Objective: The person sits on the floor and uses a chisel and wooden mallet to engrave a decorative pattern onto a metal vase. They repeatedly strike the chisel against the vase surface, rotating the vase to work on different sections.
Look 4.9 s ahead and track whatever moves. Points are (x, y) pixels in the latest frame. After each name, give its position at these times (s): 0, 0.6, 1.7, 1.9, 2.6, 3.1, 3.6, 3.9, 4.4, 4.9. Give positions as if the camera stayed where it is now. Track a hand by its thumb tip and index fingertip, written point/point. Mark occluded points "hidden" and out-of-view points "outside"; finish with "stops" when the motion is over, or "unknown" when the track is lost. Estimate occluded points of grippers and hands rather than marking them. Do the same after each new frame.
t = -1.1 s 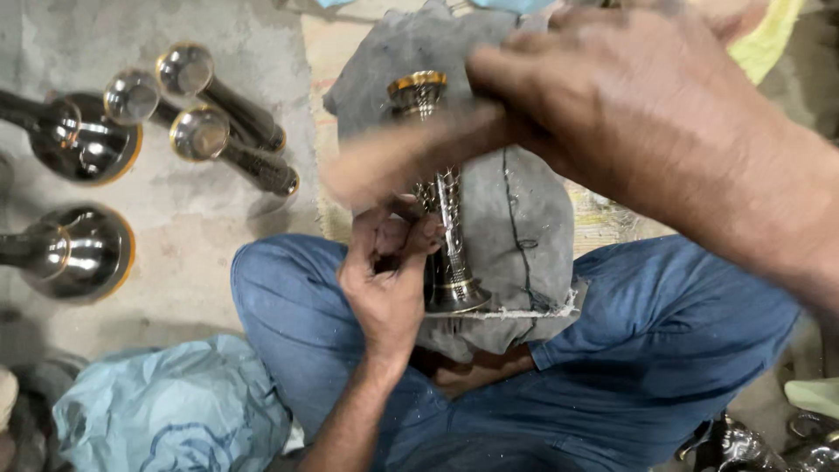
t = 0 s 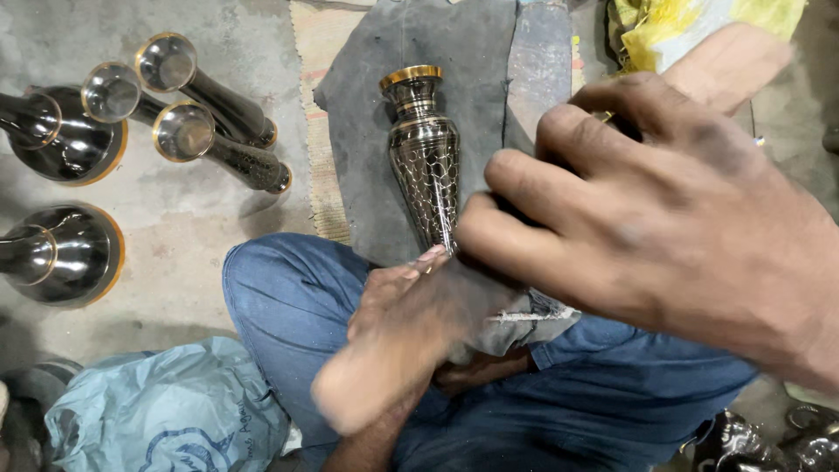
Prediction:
wooden mallet stick: (551, 229) (598, 178) (620, 250) (664, 232) (620, 148) (508, 94) (434, 128) (501, 147) (633, 189) (652, 212)
small metal chisel: hidden (409, 241) (496, 245) (498, 239) (447, 212) (418, 222) (412, 241) (428, 244) (461, 225) (477, 242)
left hand: (416, 296)/(412, 281) (446, 240)/(441, 195) (489, 263)/(513, 234) (483, 264)/(512, 227) (467, 234)/(457, 192) (431, 222)/(413, 215) (432, 240)/(402, 243) (443, 246)/(407, 234) (464, 249)/(472, 212) (470, 263)/(486, 224)
right hand: (518, 212)/(504, 195) (580, 173)/(580, 134) (606, 232)/(633, 228) (627, 219)/(647, 211) (612, 164)/(629, 117) (502, 91)/(515, 55) (453, 116)/(425, 82) (533, 133)/(479, 96) (616, 180)/(630, 158) (646, 208)/(657, 186)

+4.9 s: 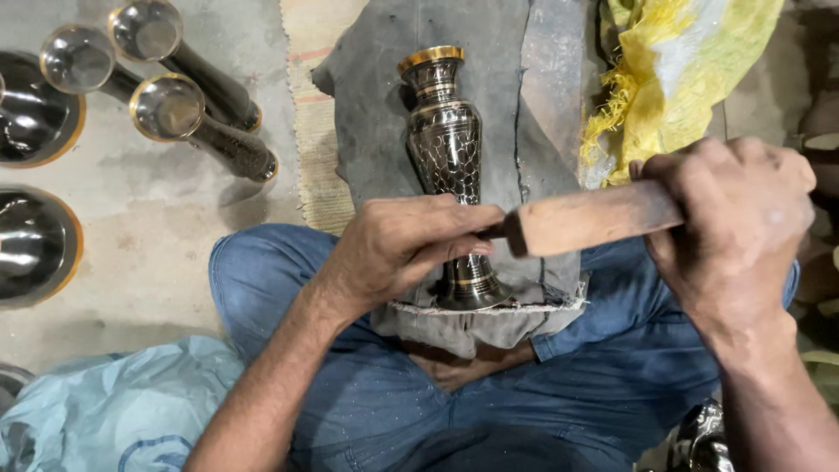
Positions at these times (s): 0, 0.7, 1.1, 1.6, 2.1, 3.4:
wooden mallet stick: (655, 206) (564, 96) (497, 85) (536, 100) (614, 106) (704, 274)
small metal chisel: (488, 233) (440, 202) (419, 212) (439, 192) (466, 197) (518, 273)
left hand: (480, 255)/(498, 216) (456, 229)/(445, 196) (436, 219)/(418, 200) (461, 210)/(438, 194) (477, 218)/(456, 191) (473, 262)/(528, 260)
right hand: (648, 202)/(663, 181) (564, 132)/(574, 85) (495, 87)/(481, 52) (518, 118)/(512, 65) (601, 127)/(616, 70) (629, 216)/(637, 231)

